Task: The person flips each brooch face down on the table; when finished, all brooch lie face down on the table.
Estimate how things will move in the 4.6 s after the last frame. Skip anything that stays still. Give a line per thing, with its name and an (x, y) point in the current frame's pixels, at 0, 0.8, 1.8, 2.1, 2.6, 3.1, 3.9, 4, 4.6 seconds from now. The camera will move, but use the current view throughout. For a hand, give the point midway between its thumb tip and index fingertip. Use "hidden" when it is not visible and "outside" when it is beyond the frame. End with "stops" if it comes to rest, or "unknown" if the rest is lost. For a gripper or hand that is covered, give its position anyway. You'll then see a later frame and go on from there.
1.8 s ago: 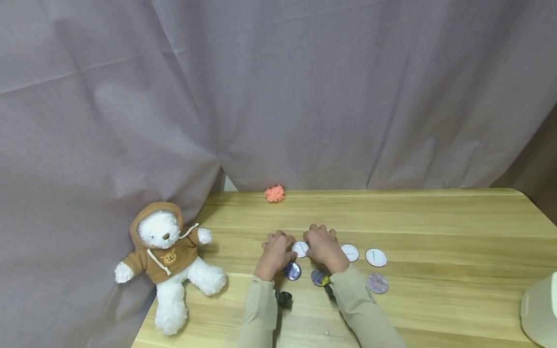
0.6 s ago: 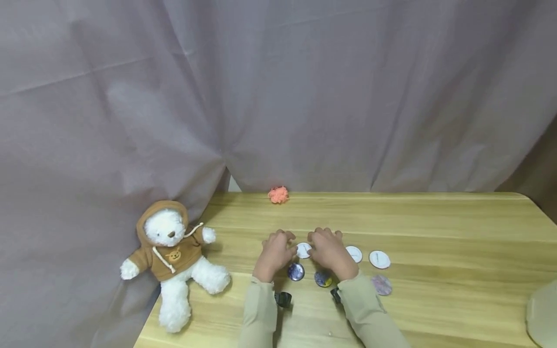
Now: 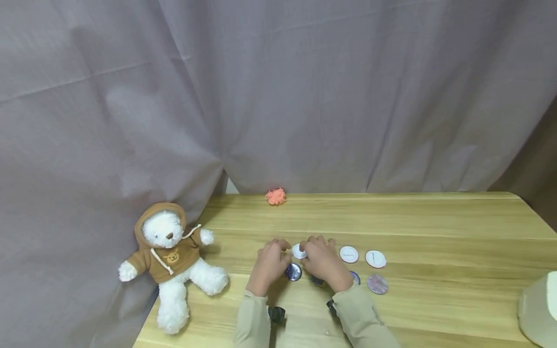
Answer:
left hand: (298, 252) (295, 268) (296, 273) (296, 275) (296, 276) (297, 277) (298, 272) (298, 271) (301, 263)
right hand: (311, 255) (309, 269) (310, 271) (309, 274) (308, 274) (310, 275) (311, 272) (311, 270) (311, 262)

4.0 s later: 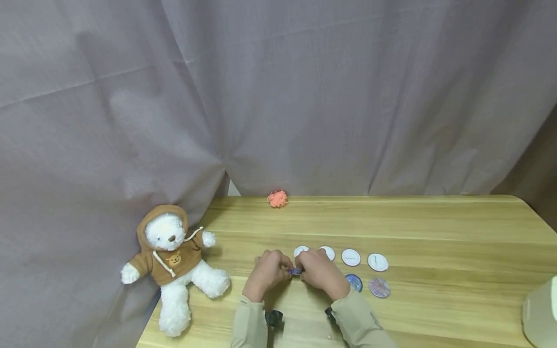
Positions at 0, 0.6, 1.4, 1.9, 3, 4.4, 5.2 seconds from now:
left hand: (300, 273) (303, 265) (303, 266) (303, 272) (303, 275) (308, 257) (320, 273)
right hand: (313, 273) (313, 265) (313, 266) (313, 272) (314, 277) (320, 256) (330, 264)

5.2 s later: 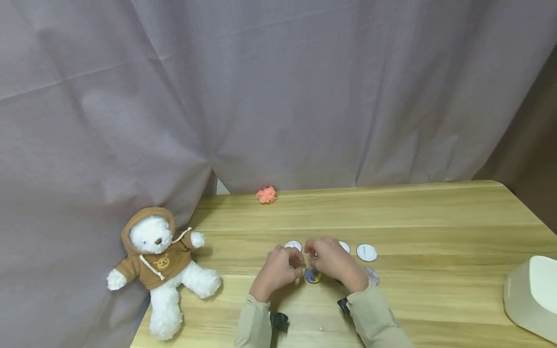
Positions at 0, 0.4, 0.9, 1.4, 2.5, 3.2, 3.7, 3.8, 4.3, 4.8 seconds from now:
left hand: (311, 267) (313, 274) (316, 277) (314, 277) (315, 275) (317, 270) stops
right hand: (320, 256) (324, 269) (327, 275) (328, 277) (326, 277) (330, 273) (333, 271) (331, 270) stops

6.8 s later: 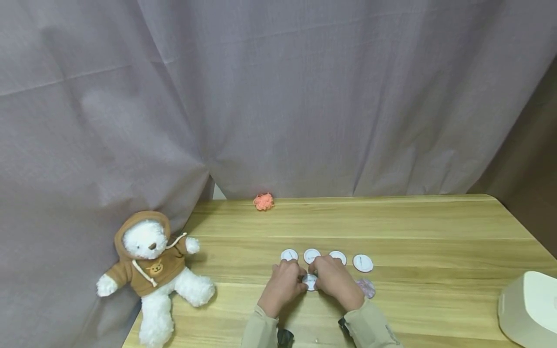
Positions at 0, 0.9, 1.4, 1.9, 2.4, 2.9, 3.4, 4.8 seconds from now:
left hand: (316, 283) (315, 279) (322, 268) (342, 279) (345, 286) (341, 289) (343, 283) (340, 275)
right hand: (323, 281) (326, 276) (334, 267) (351, 278) (357, 288) (357, 289) (354, 285) (355, 279)

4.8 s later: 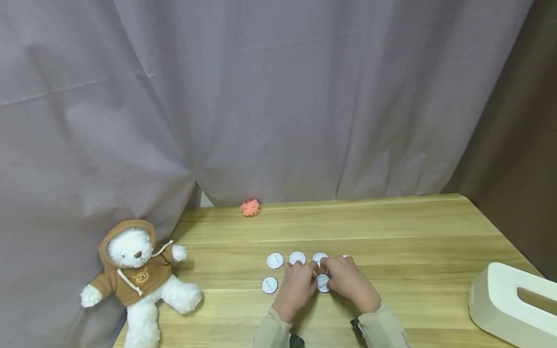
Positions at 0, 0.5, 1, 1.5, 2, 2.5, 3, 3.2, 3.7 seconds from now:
left hand: (324, 275) (326, 280) (329, 279) (341, 277) (350, 287) (353, 291) (353, 286) (352, 283) (349, 279)
right hand: (338, 277) (337, 277) (337, 273) (346, 271) (362, 286) (365, 290) (365, 289) (363, 287) (361, 284)

